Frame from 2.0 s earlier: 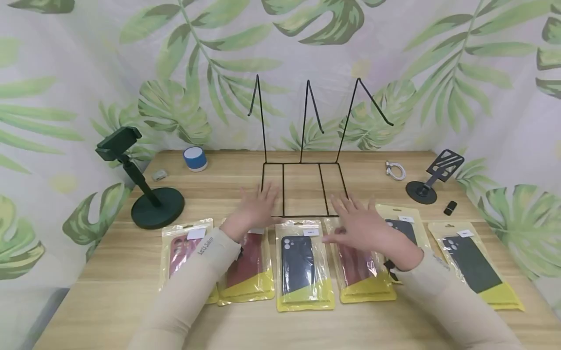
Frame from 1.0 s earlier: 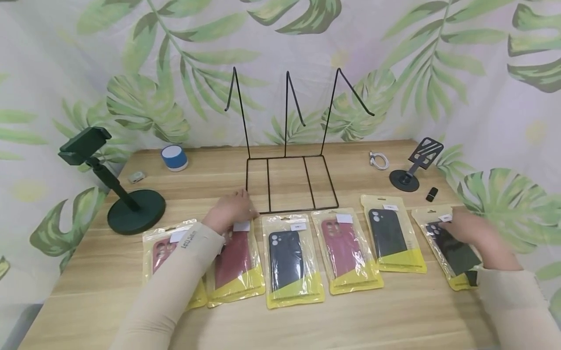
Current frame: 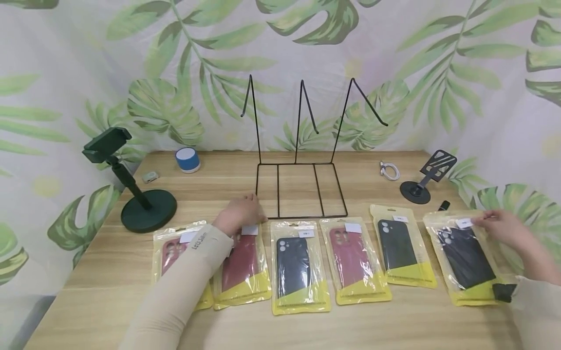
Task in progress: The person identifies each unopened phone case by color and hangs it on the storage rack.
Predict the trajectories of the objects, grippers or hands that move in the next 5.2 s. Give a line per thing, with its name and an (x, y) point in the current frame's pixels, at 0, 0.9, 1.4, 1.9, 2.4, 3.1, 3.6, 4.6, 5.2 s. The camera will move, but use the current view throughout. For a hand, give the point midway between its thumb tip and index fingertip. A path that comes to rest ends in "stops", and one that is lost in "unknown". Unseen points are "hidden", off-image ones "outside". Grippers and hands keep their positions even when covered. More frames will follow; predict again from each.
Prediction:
black phone case in yellow pouch: (466, 258) (422, 198) (378, 169) (362, 157) (339, 134) (324, 122) (318, 116) (337, 116) (337, 116)
black phone case in yellow pouch: (400, 245) (400, 245) (400, 245) (400, 245) (400, 245) (400, 245) (400, 245) (398, 245) (399, 233)
right hand: (463, 219) (435, 164) (400, 135) (389, 126) (372, 108) (362, 98) (356, 99) (384, 209) (390, 195)

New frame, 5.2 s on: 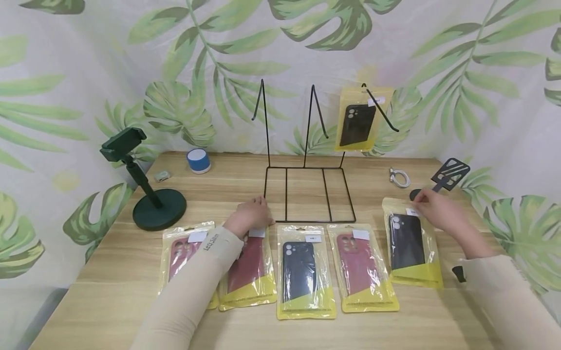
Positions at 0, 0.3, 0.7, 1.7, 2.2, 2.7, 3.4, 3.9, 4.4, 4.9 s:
black phone case in yellow pouch: (409, 242) (408, 227) (405, 198) (381, 169) (367, 150) (358, 136) (352, 128) stops
right hand: (401, 202) (407, 186) (416, 166) (394, 128) (381, 116) (371, 103) (367, 95) (375, 151) (348, 214) (348, 230)

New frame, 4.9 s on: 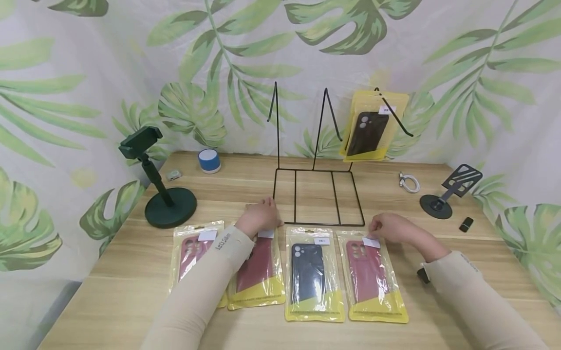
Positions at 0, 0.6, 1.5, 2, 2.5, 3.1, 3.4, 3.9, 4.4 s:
red phone case in yellow pouch: (369, 274) (368, 249) (342, 175) (333, 168) (326, 145) (321, 127) (319, 125) (324, 126) (324, 126)
right hand: (358, 233) (365, 205) (351, 140) (341, 132) (332, 114) (327, 98) (326, 97) (336, 124) (315, 218)

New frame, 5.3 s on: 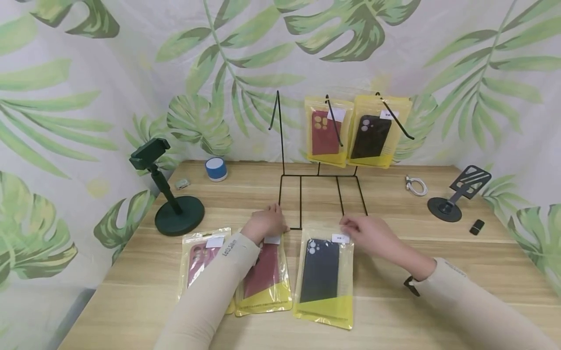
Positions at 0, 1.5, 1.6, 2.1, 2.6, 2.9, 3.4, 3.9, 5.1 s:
black phone case in yellow pouch: (323, 275) (396, 176) (396, 175) (393, 167) (386, 152) (381, 142) (373, 137) (379, 139) (379, 139)
right hand: (330, 227) (416, 141) (416, 140) (408, 132) (397, 116) (393, 110) (389, 109) (398, 140) (352, 220)

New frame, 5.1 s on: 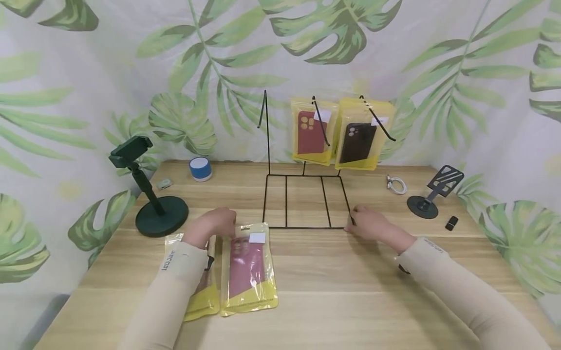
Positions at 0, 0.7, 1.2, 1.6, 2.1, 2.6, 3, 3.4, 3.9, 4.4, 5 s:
red phone case in yellow pouch: (247, 268) (269, 240) (328, 200) (337, 182) (331, 162) (324, 148) (322, 138) (326, 134) (335, 132) stops
left hand: (224, 230) (249, 197) (297, 161) (302, 145) (298, 131) (296, 119) (293, 111) (292, 109) (281, 123) (247, 182) (184, 240)

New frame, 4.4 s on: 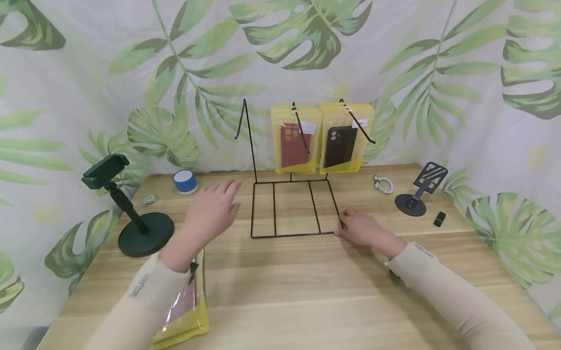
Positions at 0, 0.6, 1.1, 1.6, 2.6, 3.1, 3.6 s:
red phone case in yellow pouch: (183, 300) (177, 296) (177, 297) (178, 293) (279, 227) (309, 188) hidden
left hand: (229, 192) (168, 256) (164, 256) (168, 247) (258, 192) (289, 153) unknown

